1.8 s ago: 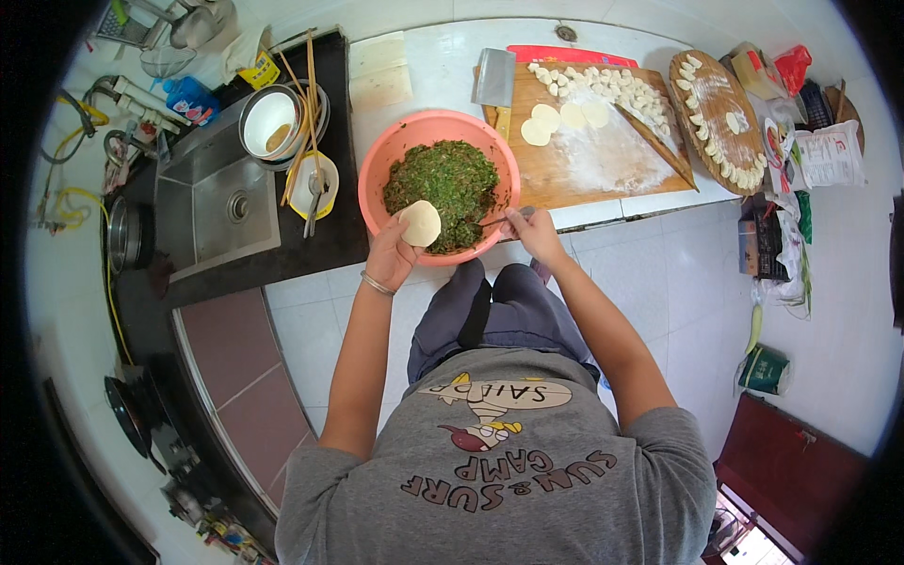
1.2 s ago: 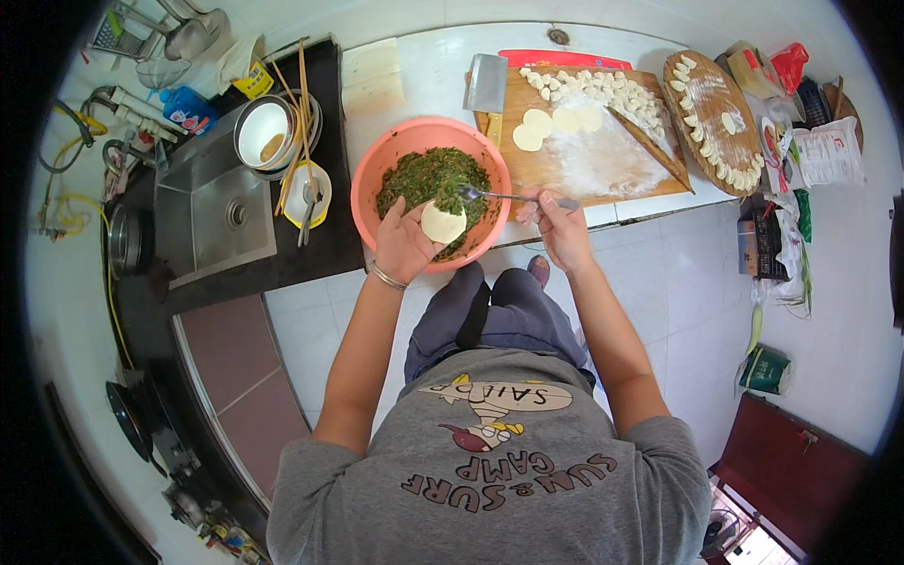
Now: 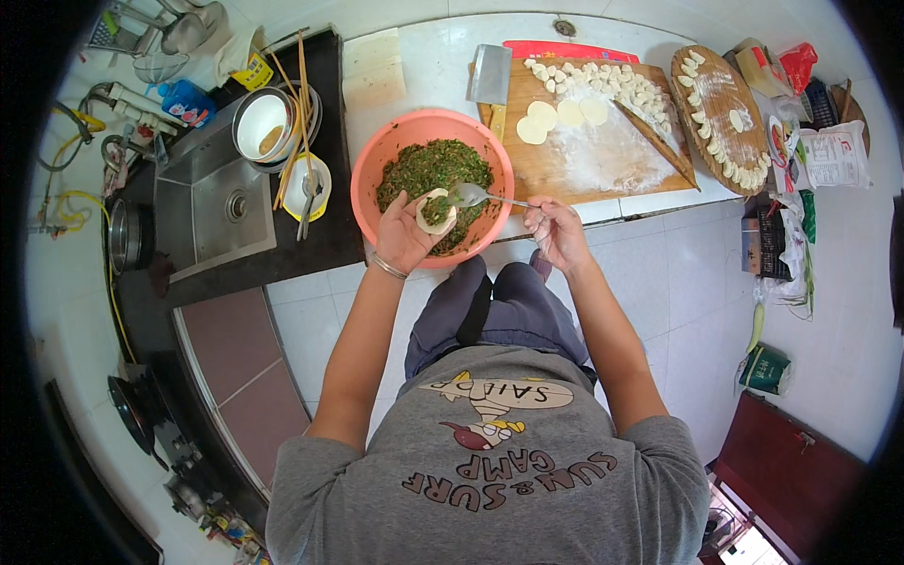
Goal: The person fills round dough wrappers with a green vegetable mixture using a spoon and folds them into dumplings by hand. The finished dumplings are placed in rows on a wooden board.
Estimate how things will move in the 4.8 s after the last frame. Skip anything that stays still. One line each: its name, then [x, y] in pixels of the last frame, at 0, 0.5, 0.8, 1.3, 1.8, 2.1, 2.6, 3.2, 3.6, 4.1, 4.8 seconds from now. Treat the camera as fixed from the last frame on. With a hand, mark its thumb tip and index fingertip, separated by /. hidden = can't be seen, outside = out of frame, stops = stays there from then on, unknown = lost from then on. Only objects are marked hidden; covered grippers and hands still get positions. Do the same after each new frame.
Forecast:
round dumpling wrapper: [436, 212] [435, 212] [434, 213] [438, 212] [437, 213] [436, 214] [431, 213] [458, 201] [556, 210] [633, 230] [654, 228]
metal spoon: [503, 201] [490, 215] [498, 205] [483, 212] [497, 208] [499, 209] [506, 205] [518, 206] stops
left hand: [403, 192]/[440, 190] [401, 190]/[439, 186] [398, 193]/[437, 188] [402, 193]/[441, 187] [400, 192]/[439, 188] [402, 195]/[437, 191] [400, 196]/[432, 190] [421, 180]/[463, 179] [525, 176]/[571, 188] [612, 194]/[641, 208] [627, 189]/[652, 206]
right hand: [546, 203]/[531, 201] [531, 214]/[516, 210] [540, 207]/[524, 202] [527, 211]/[510, 207] [541, 210]/[525, 206] [536, 211]/[522, 208] [545, 206]/[531, 203] [549, 210]/[551, 209] [576, 254]/[580, 237] [653, 241]/[659, 236] [680, 234]/[689, 220]

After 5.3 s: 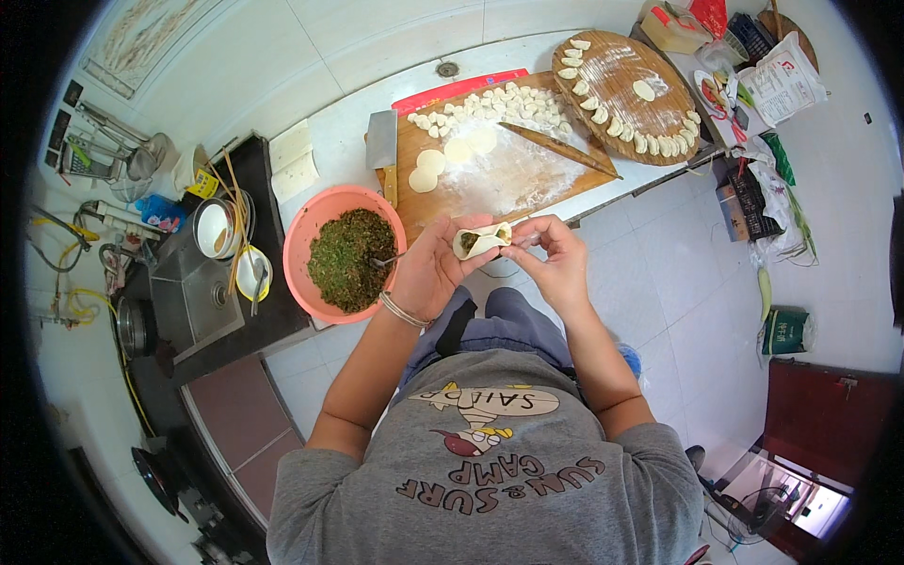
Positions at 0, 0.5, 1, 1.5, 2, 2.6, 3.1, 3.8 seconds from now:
round dumpling wrapper: [482, 240] [484, 245] [487, 246] [492, 250] [507, 247] [505, 247] [513, 256] [514, 252]
left hand: [441, 214]/[486, 219] [459, 225]/[493, 225] [464, 223]/[500, 227] [475, 223]/[508, 229] [477, 223]/[513, 226] [482, 224]/[523, 231] [495, 232]/[526, 238] [492, 226]/[532, 230]
right hand: [506, 249]/[519, 235] [509, 247]/[518, 235] [512, 250]/[518, 241] [519, 254]/[519, 241] [530, 246]/[530, 236] [523, 259]/[524, 247] stops

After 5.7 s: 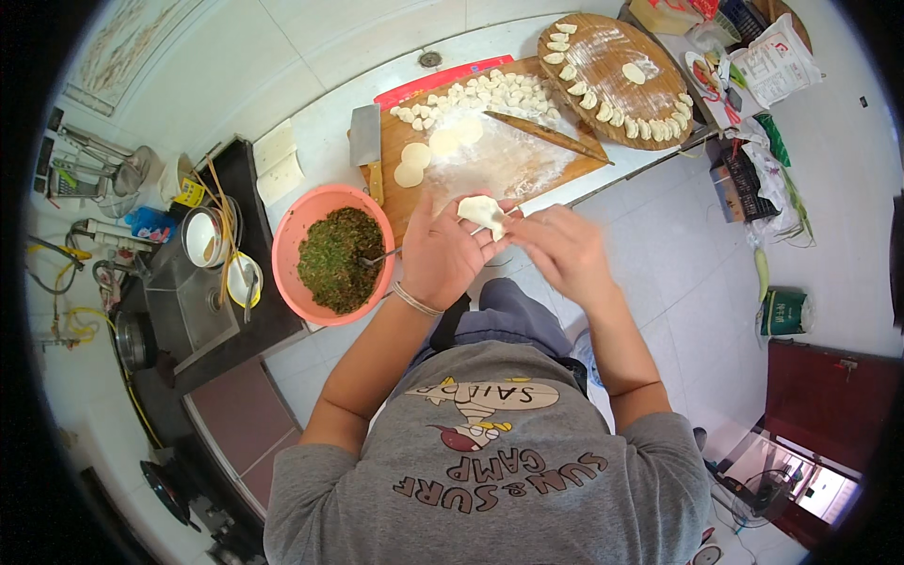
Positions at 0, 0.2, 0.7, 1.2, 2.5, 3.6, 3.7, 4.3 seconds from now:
round dumpling wrapper: [482, 215] [491, 212] [491, 219] [490, 228] [504, 228] [506, 242] stops
left hand: [424, 189]/[492, 192] [429, 188]/[496, 189] [429, 200]/[493, 196] [437, 201]/[501, 205] [460, 201]/[510, 206] [484, 206]/[527, 220] [482, 206]/[526, 222] [487, 207]/[535, 229]

